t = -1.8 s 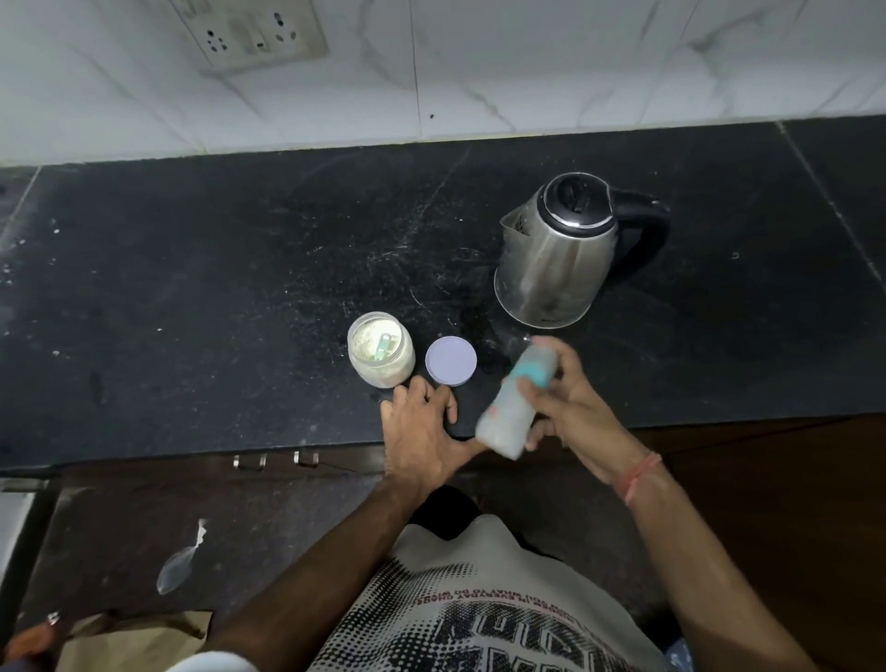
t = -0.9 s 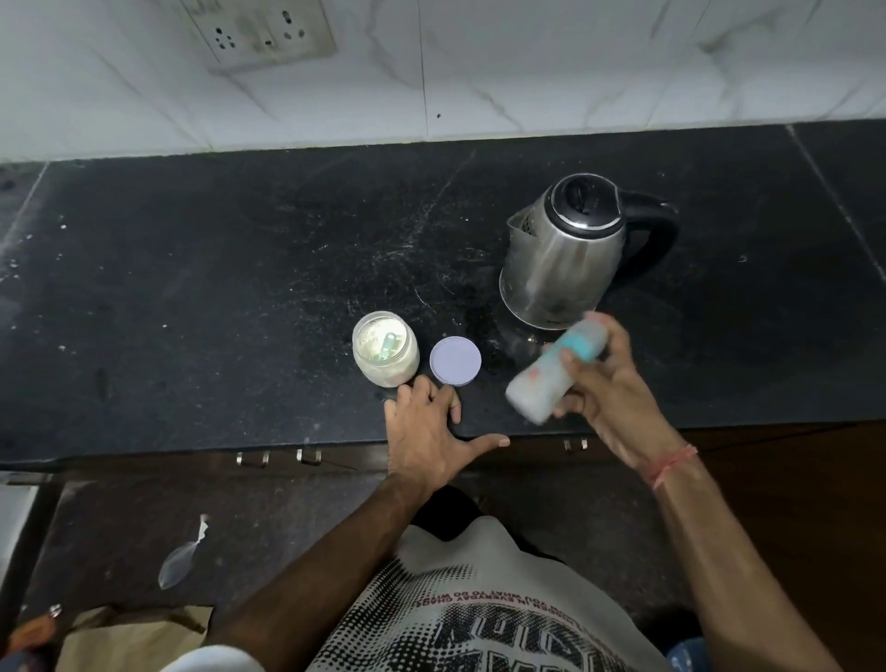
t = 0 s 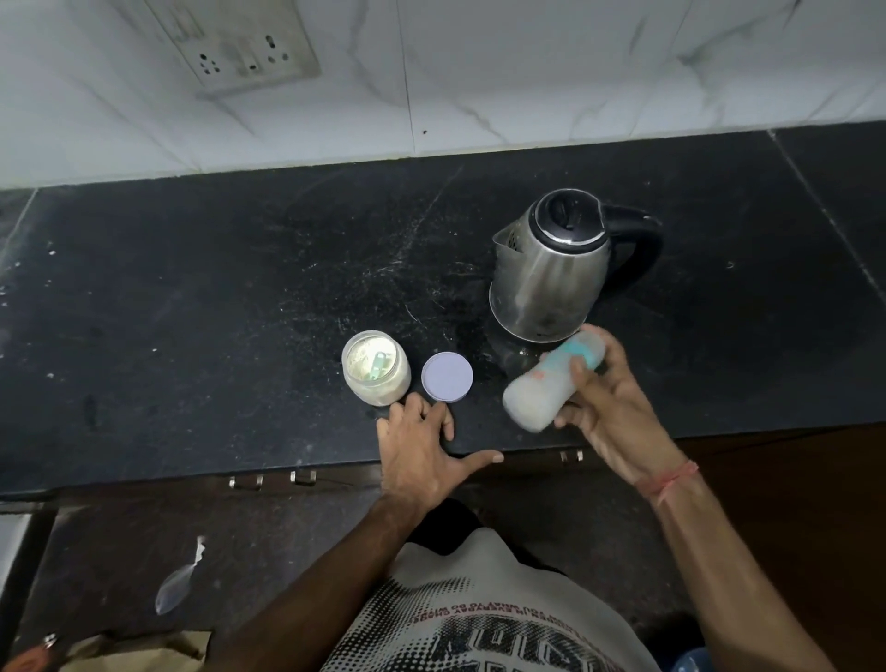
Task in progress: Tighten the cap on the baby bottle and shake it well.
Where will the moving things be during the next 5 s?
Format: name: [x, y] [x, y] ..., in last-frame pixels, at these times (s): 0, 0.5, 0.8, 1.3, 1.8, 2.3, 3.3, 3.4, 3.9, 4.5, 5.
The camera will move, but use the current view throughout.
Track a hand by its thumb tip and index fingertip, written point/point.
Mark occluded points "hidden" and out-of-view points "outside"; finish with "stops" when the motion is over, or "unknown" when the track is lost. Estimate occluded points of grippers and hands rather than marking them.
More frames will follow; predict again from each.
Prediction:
baby bottle with teal collar: [552, 381] [534, 390] [515, 412] [515, 409] [531, 396] [545, 397] [530, 401] [501, 425] [522, 407] [552, 390] [557, 388]
right hand: [566, 369]/[568, 329] [540, 379]/[552, 334] [524, 391]/[530, 337] [521, 389]/[537, 341] [539, 376]/[562, 336] [548, 379]/[573, 344] [535, 383]/[560, 351] [509, 401]/[531, 357] [530, 385]/[554, 346] [559, 373]/[582, 333] [560, 375]/[585, 334]

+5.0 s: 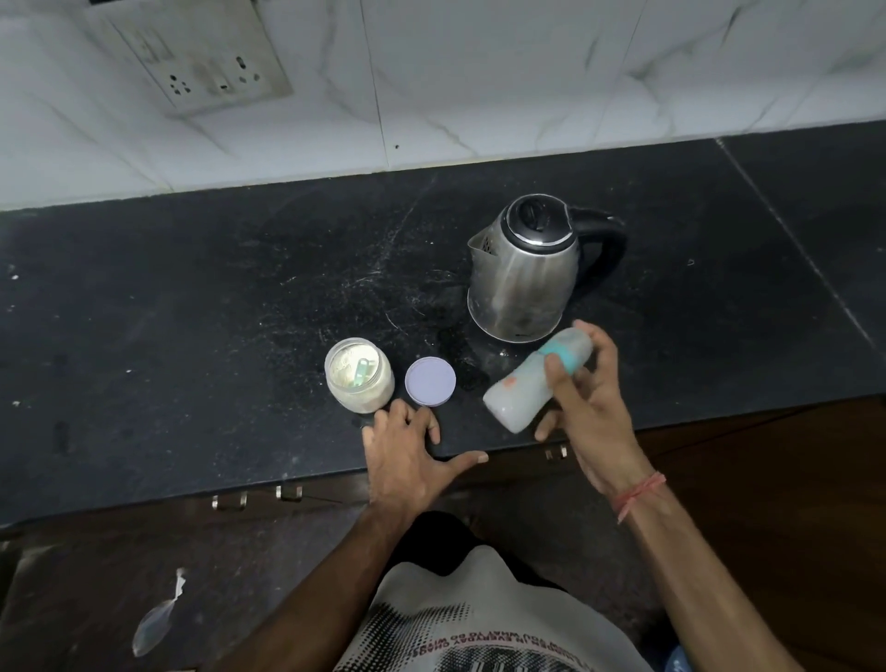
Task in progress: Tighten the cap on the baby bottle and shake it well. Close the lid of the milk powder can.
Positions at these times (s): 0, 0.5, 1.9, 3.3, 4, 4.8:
baby bottle with teal collar: [537, 380] [514, 377] [542, 378] [476, 372] stops
round lavender jar lid: [429, 381] [429, 381] [429, 381] [429, 381] [411, 326] [343, 364]
left hand: [487, 451]/[431, 444] [486, 453]/[431, 443] [489, 453]/[431, 443] [411, 412]/[346, 423] [400, 379]/[342, 347] [382, 382]/[346, 357]
right hand: [540, 368]/[561, 329] [520, 360]/[541, 321] [539, 373]/[569, 328] [455, 340]/[459, 303] [392, 343]/[399, 296] [336, 395]/[315, 338]

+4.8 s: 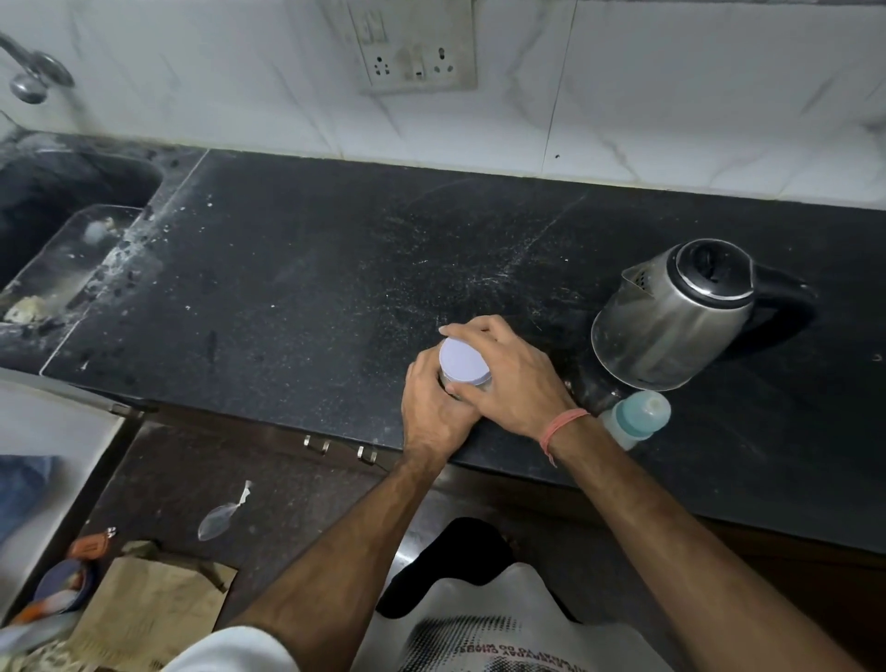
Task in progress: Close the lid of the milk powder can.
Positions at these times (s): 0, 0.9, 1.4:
left hand: [488, 386]/[461, 351] [490, 381]/[462, 358] [508, 388]/[460, 353]
right hand: [448, 386]/[445, 326] [455, 369]/[442, 343] [470, 382]/[437, 337]

